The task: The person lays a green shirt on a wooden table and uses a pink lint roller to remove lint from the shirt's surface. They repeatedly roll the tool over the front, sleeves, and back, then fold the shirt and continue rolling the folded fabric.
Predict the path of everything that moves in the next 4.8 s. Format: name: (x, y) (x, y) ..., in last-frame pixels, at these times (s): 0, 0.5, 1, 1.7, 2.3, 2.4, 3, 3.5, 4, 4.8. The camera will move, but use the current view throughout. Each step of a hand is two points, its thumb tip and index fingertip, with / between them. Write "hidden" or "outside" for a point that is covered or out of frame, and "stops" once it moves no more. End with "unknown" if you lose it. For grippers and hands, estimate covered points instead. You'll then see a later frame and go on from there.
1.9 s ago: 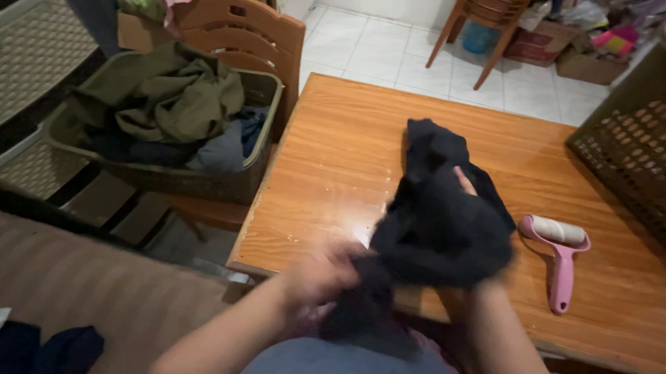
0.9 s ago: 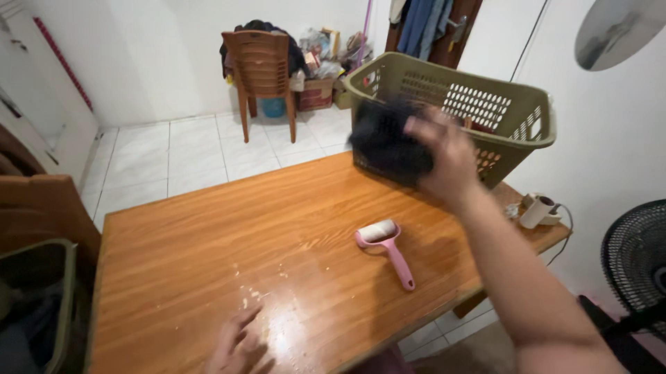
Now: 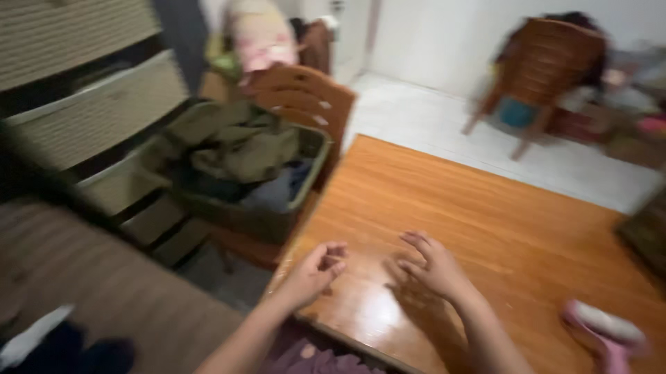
olive green button-up shirt: (237, 145) (223, 141) (339, 269) (404, 280) (373, 266) (377, 270) (377, 277) (355, 263) (344, 264) (375, 290)
left hand: (342, 265)/(342, 247) (245, 169)/(229, 154) (406, 342)/(436, 317) (423, 297)/(401, 228) (387, 370)/(420, 300) (381, 366)/(410, 311) (325, 313)/(338, 300) (300, 277)/(310, 260) (317, 311)/(325, 282) (300, 216)/(306, 216)
right hand: (403, 263)/(403, 237) (381, 264)/(389, 236) (441, 242)/(426, 235) (489, 322)/(493, 302) (403, 351)/(414, 260) (407, 362)/(407, 299) (411, 231)/(427, 207) (518, 350)/(519, 330) (397, 303)/(404, 265) (528, 277)/(524, 274)

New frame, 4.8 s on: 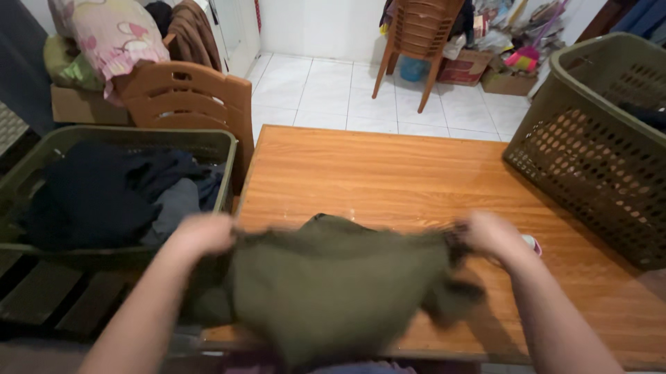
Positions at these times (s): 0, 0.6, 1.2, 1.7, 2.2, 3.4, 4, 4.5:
olive green button-up shirt: (333, 286) (364, 167) (361, 206) (355, 208) (355, 208) (355, 208) (343, 214) (341, 212)
pink lint roller: (531, 246) (531, 246) (531, 246) (573, 259) (423, 266) (396, 191) (503, 260) (490, 269)
left hand: (236, 233)/(244, 230) (221, 225)/(235, 198) (255, 269)/(260, 256) (373, 266)/(378, 236) (367, 302)/(329, 243) (365, 300)/(341, 243) (302, 294)/(293, 239) (363, 301)/(352, 254)
right hand: (463, 232)/(460, 231) (506, 235)/(496, 221) (463, 288)/(470, 275) (559, 279)/(593, 264) (428, 287)/(423, 270) (398, 209)/(396, 197) (508, 292)/(506, 271) (506, 279)/(495, 270)

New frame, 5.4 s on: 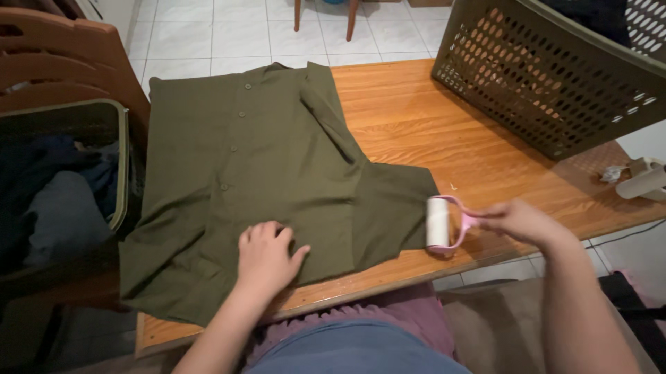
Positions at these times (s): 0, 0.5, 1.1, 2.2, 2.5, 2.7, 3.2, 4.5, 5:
olive green button-up shirt: (260, 182) (260, 182) (247, 197) (280, 194) (288, 196) stops
pink lint roller: (451, 224) (370, 173) (416, 221) (446, 139) (410, 170) (314, 240) (390, 187) (326, 143) (376, 189)
left hand: (307, 251)/(295, 232) (365, 265)/(342, 213) (315, 266)/(320, 258) (338, 321)/(350, 303) (290, 268)/(260, 218) (289, 284)/(241, 226) (264, 294)/(201, 236) (344, 262)/(320, 190) (349, 259)/(324, 198)
right hand: (470, 226)/(464, 215) (385, 188)/(384, 178) (436, 246)/(439, 212) (433, 163)/(445, 162) (422, 191)/(432, 172) (347, 231)/(336, 218) (403, 179)/(395, 175) (339, 158)/(339, 146) (386, 210)/(389, 193)

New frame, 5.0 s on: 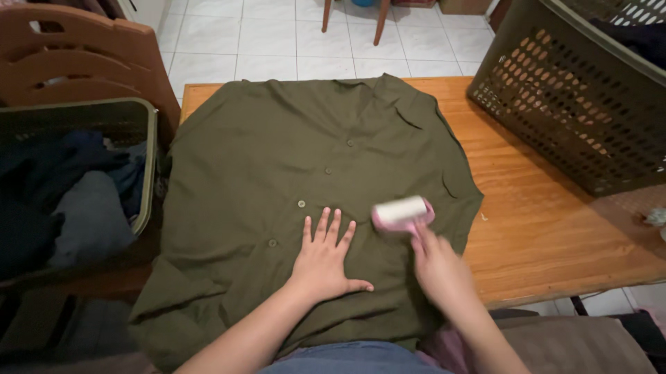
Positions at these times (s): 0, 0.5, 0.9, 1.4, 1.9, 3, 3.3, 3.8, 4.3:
olive green button-up shirt: (312, 208) (312, 208) (312, 208) (312, 208) (312, 208) (312, 208) (312, 208) (312, 208) (342, 222)
pink lint roller: (406, 217) (394, 139) (458, 245) (324, 201) (389, 227) (342, 248) (321, 245) (351, 242) (377, 234)
left hand: (371, 291)/(350, 222) (370, 293)/(350, 223) (360, 287)/(345, 227) (285, 278)/(252, 227) (288, 280)/(255, 229) (278, 267)/(246, 226) (267, 260)/(246, 228) (265, 259)/(236, 225) (285, 334)/(290, 284)
right hand: (415, 242)/(419, 223) (405, 143)/(409, 141) (478, 267)/(475, 250) (346, 211)/(342, 197) (410, 244)/(406, 228) (374, 257)/(365, 240) (350, 251)/(344, 240) (378, 250)/(369, 238) (396, 271)/(395, 232)

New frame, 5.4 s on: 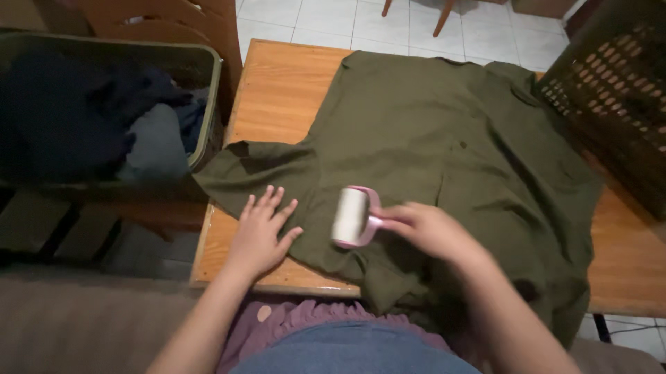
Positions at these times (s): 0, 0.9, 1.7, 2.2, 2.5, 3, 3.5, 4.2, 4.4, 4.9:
olive green button-up shirt: (432, 177) (432, 177) (432, 177) (432, 177) (432, 177) (432, 177) (407, 193) (413, 191) stops
pink lint roller: (362, 218) (374, 158) (391, 81) (437, 171) (384, 78) (429, 178) (417, 217) (352, 116) (391, 182) (406, 99)
left hand: (299, 229)/(292, 201) (305, 236)/(294, 208) (362, 197)/(340, 149) (363, 194)/(341, 146) (359, 193)/(336, 146) (362, 214)/(340, 164) (342, 199)/(328, 163) (336, 194)/(305, 144) stops
right hand: (388, 227)/(380, 215) (386, 168)/(388, 162) (398, 93)/(402, 85) (449, 197)/(450, 184) (392, 89)/(395, 82) (423, 219)/(443, 182) (436, 241)/(436, 215) (360, 134)/(363, 123) (401, 205)/(403, 187) (405, 111)/(410, 108)

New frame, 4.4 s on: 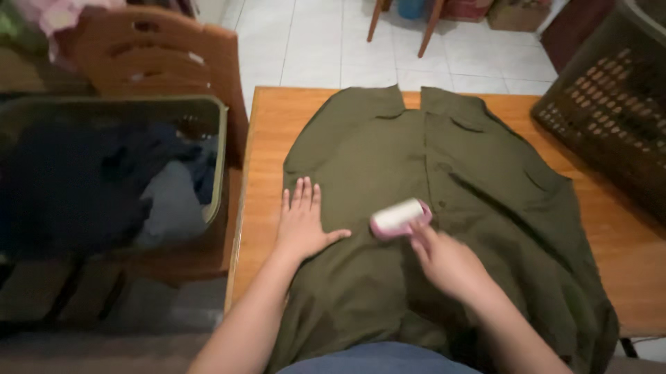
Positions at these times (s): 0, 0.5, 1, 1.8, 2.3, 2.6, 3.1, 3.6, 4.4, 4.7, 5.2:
olive green button-up shirt: (421, 218) (421, 218) (421, 218) (421, 218) (421, 218) (421, 218) (421, 218) (411, 228) (381, 196) (372, 200) (387, 228)
pink lint roller: (404, 220) (406, 131) (427, 201) (382, 225) (326, 187) (376, 229) (641, 239) (633, 240) stops
left hand: (348, 231)/(311, 182) (348, 232)/(314, 182) (345, 230)/(311, 180) (284, 221)/(268, 187) (282, 219)/(266, 188) (274, 220)/(274, 216) (405, 277)/(399, 243) (307, 345)/(292, 314) (312, 225)/(282, 185) (271, 288)/(233, 265) (184, 257)/(177, 238)
right hand: (413, 238)/(412, 218) (406, 140)/(409, 136) (435, 217)/(435, 206) (402, 237)/(393, 219) (343, 201)/(341, 184) (392, 241)/(384, 222) (627, 251)/(645, 237) (517, 327)/(538, 300) (541, 201)/(527, 184) (455, 293)/(491, 245) (615, 278)/(610, 248)

